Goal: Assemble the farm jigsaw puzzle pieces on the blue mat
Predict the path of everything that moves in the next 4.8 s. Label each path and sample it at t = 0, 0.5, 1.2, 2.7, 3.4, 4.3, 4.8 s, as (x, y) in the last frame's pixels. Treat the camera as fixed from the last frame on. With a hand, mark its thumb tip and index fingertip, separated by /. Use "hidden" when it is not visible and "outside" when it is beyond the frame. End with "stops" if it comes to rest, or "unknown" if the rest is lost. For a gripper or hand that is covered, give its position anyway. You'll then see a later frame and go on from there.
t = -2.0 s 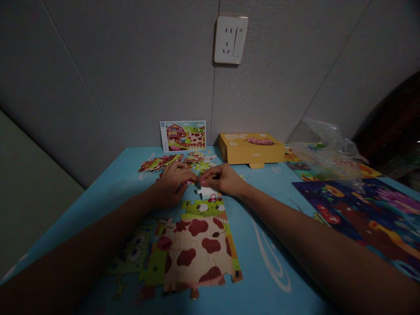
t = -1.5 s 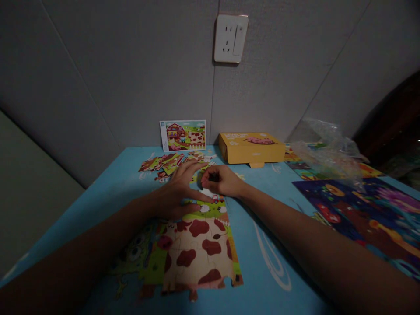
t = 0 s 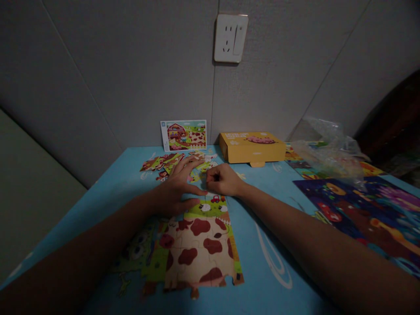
left hand: (198, 202)/(207, 197) (198, 201)/(198, 200) (198, 202)/(206, 200) (191, 180)/(192, 175) (191, 180)/(192, 175) (190, 179)/(193, 174) (192, 183)/(202, 166)
right hand: (210, 185)/(214, 187) (210, 187)/(216, 187) (209, 184)/(214, 186) (205, 171)/(208, 167) (206, 172)/(213, 170) (211, 174)/(211, 160) (201, 174)/(200, 165)

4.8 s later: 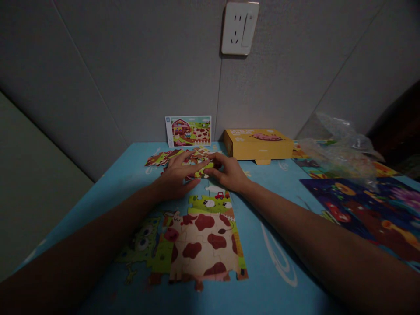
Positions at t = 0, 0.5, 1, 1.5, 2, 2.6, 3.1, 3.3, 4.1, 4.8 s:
green and cream puzzle piece: hidden hidden hidden hidden hidden hidden hidden hidden (179, 141) (204, 159)
left hand: (196, 179)/(206, 162) (196, 175)/(200, 154) (191, 173)/(190, 147) (183, 168)/(185, 158) (188, 171)/(193, 161) (195, 179)/(200, 172) (195, 178)/(200, 173) (194, 179)/(200, 171) (172, 163)/(173, 140) (182, 169)/(188, 146)
right hand: (206, 171)/(204, 161) (212, 161)/(207, 154) (222, 160)/(217, 156) (222, 165)/(218, 160) (221, 167)/(217, 163) (211, 162)/(209, 159) (199, 155)/(206, 150) (212, 155)/(215, 147) (211, 161)/(209, 162) (212, 155)/(212, 161)

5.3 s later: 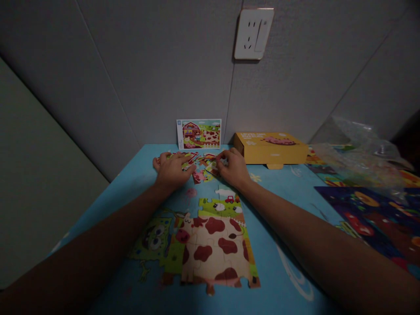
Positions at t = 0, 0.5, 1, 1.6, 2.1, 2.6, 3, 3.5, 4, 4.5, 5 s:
pale blue sky puzzle piece: hidden hidden hidden hidden hidden hidden hidden (186, 161) (189, 165) (201, 165) (203, 159)
brown and lime puzzle piece: hidden hidden hidden (199, 163) (207, 163) (208, 165) hidden hidden hidden hidden hidden
lime and cream puzzle piece: hidden hidden hidden hidden hidden (186, 166) (195, 165) (210, 167) (209, 166) hidden hidden
left hand: (194, 165)/(191, 157) (191, 162)/(184, 155) (205, 172)/(201, 147) (194, 161)/(195, 151) (188, 156)/(193, 147) (193, 169)/(188, 162) (200, 172)/(198, 159) (189, 164)/(185, 160) (193, 166)/(190, 162) (196, 163)/(198, 161) (193, 159)/(197, 157)
right hand: (220, 161)/(217, 160) (218, 161)/(215, 162) (205, 165)/(202, 155) (224, 158)/(220, 156) (212, 157)/(212, 163) (212, 163)/(211, 160) (203, 167)/(200, 156) (220, 164)/(214, 163) (214, 163)/(210, 162) (206, 164)/(207, 167) (207, 162)/(207, 158)

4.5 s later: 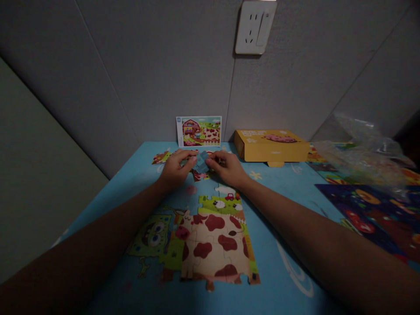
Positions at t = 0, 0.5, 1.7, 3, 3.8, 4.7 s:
left hand: (196, 160)/(198, 158) (192, 156)/(197, 154) (163, 150)/(161, 147) (167, 148)/(167, 144) (179, 161)/(176, 152) (158, 150)/(162, 150)
right hand: (206, 162)/(207, 165) (207, 159)/(207, 155) (217, 153)/(219, 160) (220, 156)/(218, 159) stops

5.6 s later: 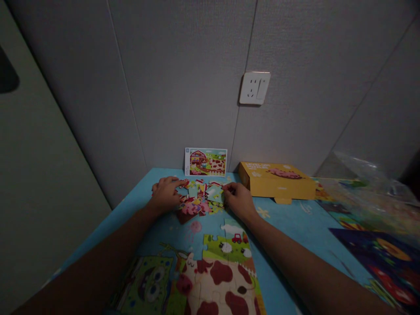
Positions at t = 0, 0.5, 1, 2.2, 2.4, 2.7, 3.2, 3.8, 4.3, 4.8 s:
assembled cow puzzle section: (219, 291) (219, 291) (219, 291) (219, 291) (219, 291) (219, 291) (219, 291) (222, 300) (212, 275) (215, 281)
puzzle piece with white fence: hidden hidden hidden hidden hidden hidden (224, 190) (225, 187) (224, 191) (225, 253)
pale blue sky puzzle piece: (183, 190) (187, 192) (184, 190) (205, 189) (211, 196) (211, 194) (210, 198) (210, 198) hidden hidden
left hand: (181, 193)/(187, 183) (188, 196)/(189, 190) (190, 191)/(191, 188) (198, 190)/(201, 185) (191, 186)/(192, 182) (200, 197)/(196, 184) (192, 190)/(195, 186) outside (242, 295)/(249, 267) (227, 236)/(225, 234)
right hand: (226, 190)/(223, 191) (225, 189)/(222, 191) (220, 192)/(219, 188) (220, 184)/(222, 187) (220, 190)/(218, 188) (220, 195)/(222, 185) (223, 191)/(224, 182) (228, 185)/(227, 186) (227, 189)/(230, 179) (223, 247)/(232, 241)

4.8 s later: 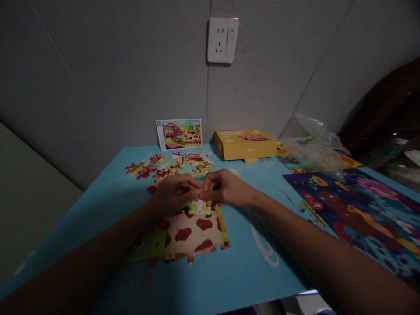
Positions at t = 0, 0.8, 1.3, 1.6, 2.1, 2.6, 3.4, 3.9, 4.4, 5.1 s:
puzzle piece with white fence: (199, 205) (211, 258) (215, 268) (222, 270) (220, 269) (213, 272) (175, 262) (158, 291) (154, 290) (155, 290)
left hand: (201, 192)/(200, 192) (200, 197)/(202, 201) stops
right hand: (197, 200)/(206, 196) (210, 249)/(215, 248) (211, 262)/(218, 254) (221, 270)/(228, 253) (223, 277)/(220, 245) (220, 283)/(210, 250) (179, 279)/(163, 257) outside/(161, 268) outside/(161, 275) outside/(157, 268)

